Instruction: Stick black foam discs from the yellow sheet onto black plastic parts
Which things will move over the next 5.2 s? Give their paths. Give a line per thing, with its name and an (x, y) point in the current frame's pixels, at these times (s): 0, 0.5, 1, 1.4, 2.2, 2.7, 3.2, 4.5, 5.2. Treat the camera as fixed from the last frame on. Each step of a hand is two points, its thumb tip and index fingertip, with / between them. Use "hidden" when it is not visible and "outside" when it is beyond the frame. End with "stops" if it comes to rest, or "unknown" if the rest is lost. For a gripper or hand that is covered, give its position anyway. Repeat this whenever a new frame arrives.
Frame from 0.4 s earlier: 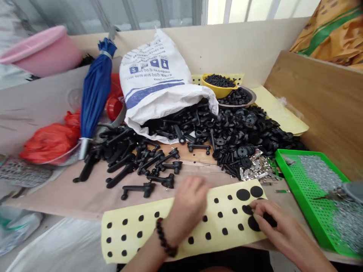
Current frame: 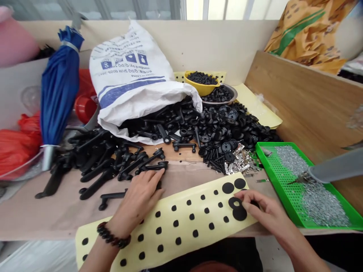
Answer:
black plastic handle: (158, 184) (187, 196) (207, 198) (210, 201) (212, 202) (212, 202) (213, 202) (207, 206) (111, 222)
black foam disc: (235, 202) (236, 199) (224, 202) (226, 200) (223, 204) (218, 203) (218, 204) (213, 199) (119, 217)
left hand: (161, 186)/(164, 172) (182, 198)/(196, 187) (210, 207)/(215, 191) (211, 202)/(221, 196) (211, 203)/(223, 199) (210, 202)/(222, 198) (211, 201)/(222, 199) (216, 197)/(220, 196) (127, 225)/(131, 205)
right hand: (242, 201)/(248, 209) (244, 198)/(248, 205) (231, 201)/(235, 208) (234, 197)/(238, 203) (230, 201)/(235, 209) (226, 201)/(230, 208) (226, 201)/(230, 209) (221, 208)/(214, 194) (217, 205)/(212, 197)

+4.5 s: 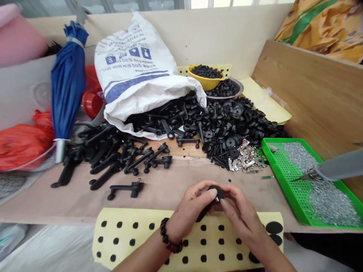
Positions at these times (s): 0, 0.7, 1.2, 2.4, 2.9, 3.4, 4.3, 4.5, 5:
yellow backing sheet: (188, 240) (188, 240) (171, 206) (206, 181) (167, 206) stops
black plastic handle: (210, 199) (119, 210) hidden hidden hidden hidden hidden hidden hidden
black plastic handle: (126, 188) (126, 188) (126, 188) (126, 188) (126, 188) (126, 188) (140, 169) (204, 186) (217, 196)
black foam disc: (216, 193) (126, 206) hidden hidden hidden hidden hidden hidden hidden
black foam disc: (254, 258) (254, 258) (254, 258) (254, 258) (254, 258) (229, 199) (230, 203) (233, 200) (241, 196)
left hand: (219, 191)/(223, 191) (133, 214)/(137, 196) (170, 220)/(176, 201) (222, 206)/(231, 197) (229, 214)/(231, 200) (228, 215)/(231, 206) (139, 173)/(141, 162) (195, 191)/(202, 181) (213, 204)/(219, 194)
right hand: (223, 202)/(217, 189) (220, 199)/(215, 191) (195, 157)/(194, 157) (240, 195)/(236, 194) (241, 197)/(236, 197) (237, 201)/(238, 210) (240, 203)/(238, 207) (241, 199)/(242, 205) (249, 195)/(252, 202)

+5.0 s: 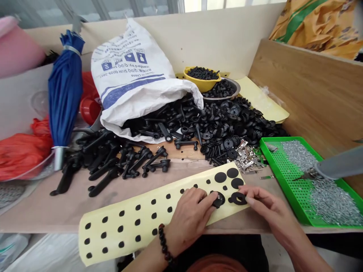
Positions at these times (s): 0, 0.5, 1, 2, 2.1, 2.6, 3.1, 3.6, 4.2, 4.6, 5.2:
black plastic handle: (216, 199) (214, 203) (213, 203) (213, 204) (214, 204) (214, 205) (214, 204) (209, 207) (210, 210) (210, 207) (208, 214)
black foam disc: (239, 199) (228, 205) (225, 204) (223, 205) (223, 205) (223, 205) (222, 205) (217, 206) (218, 207) (214, 205) (212, 207)
left hand: (212, 208)/(218, 197) (211, 211)/(221, 198) (210, 211)/(221, 197) (211, 212)/(223, 200) (212, 211)/(223, 200) (215, 208)/(223, 200) (214, 207)/(223, 205) (212, 211)/(217, 199) (216, 211)/(219, 200) (217, 208)/(220, 201) (216, 205)/(213, 201)
right hand: (247, 197)/(251, 204) (236, 202)/(241, 210) (233, 202)/(238, 210) (230, 202)/(235, 210) (230, 202)/(235, 210) (230, 202)/(235, 210) (228, 201)/(233, 209) (224, 203)/(225, 208) (228, 208)/(228, 215) (222, 208)/(225, 216) (223, 207)/(215, 205)

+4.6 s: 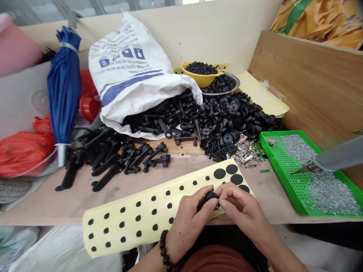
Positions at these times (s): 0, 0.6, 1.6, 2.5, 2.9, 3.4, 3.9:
yellow backing sheet: (167, 206) (167, 206) (185, 205) (165, 211) (161, 211) stops
black foam disc: (220, 174) (220, 174) (220, 174) (220, 174) (220, 174) (215, 179) (214, 181)
left hand: (215, 200)/(219, 193) (214, 196)/(212, 193) (91, 257)/(98, 256) (208, 205)/(210, 195) (217, 193)/(216, 186) stops
right hand: (221, 200)/(223, 207) (221, 198)/(214, 197) (213, 203)/(207, 189) (224, 184)/(218, 179) (225, 180)/(221, 178) (224, 179)/(221, 177) (222, 180)/(223, 186)

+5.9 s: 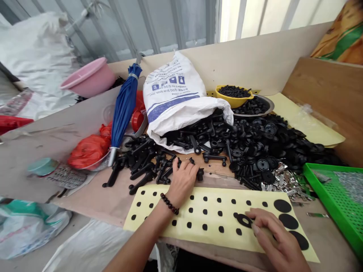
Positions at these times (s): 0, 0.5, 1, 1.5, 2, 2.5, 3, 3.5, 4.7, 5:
black plastic handle: (199, 174) (226, 218) (234, 225) (237, 222) (236, 224) (236, 223) (238, 223) (238, 224) (238, 229) (234, 230)
black foam disc: (244, 220) (261, 216) (262, 216) (254, 228) (250, 227) (248, 226) (248, 227) (247, 226) (242, 228) (240, 226)
left hand: (192, 173)/(200, 169) (218, 212)/(229, 210) (232, 232)/(236, 224) (237, 232)/(248, 222) (231, 232)/(249, 231) (233, 231)/(250, 231) (241, 228)/(249, 231) (238, 227)/(247, 227) (243, 223)/(246, 222) (242, 230)/(244, 219)
right hand: (256, 229)/(256, 232) (273, 221)/(272, 226) (273, 220)/(272, 225) (266, 229)/(272, 241) (259, 227)/(265, 236) (259, 228)/(264, 237) (257, 227)/(263, 236) (255, 225)/(260, 235) (247, 227)/(237, 217) (250, 226)/(238, 218)

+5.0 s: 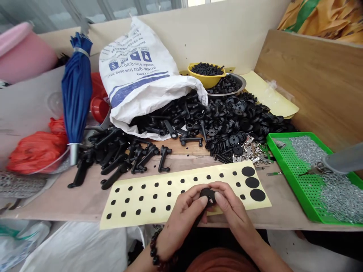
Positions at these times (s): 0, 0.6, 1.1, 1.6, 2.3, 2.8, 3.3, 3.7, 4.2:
black plastic handle: (163, 159) (163, 159) (163, 159) (163, 159) (163, 159) (163, 159) (163, 159) (165, 152) (215, 187)
black foam disc: (258, 195) (258, 195) (258, 195) (258, 195) (258, 195) (252, 192) (249, 199) (245, 197) (239, 195)
right hand: (216, 194)/(208, 189) (253, 196)/(247, 196) (259, 196)/(256, 191) (260, 194)/(255, 189) (264, 192)/(260, 188) (259, 192)/(259, 199) (260, 204)/(259, 205) unknown

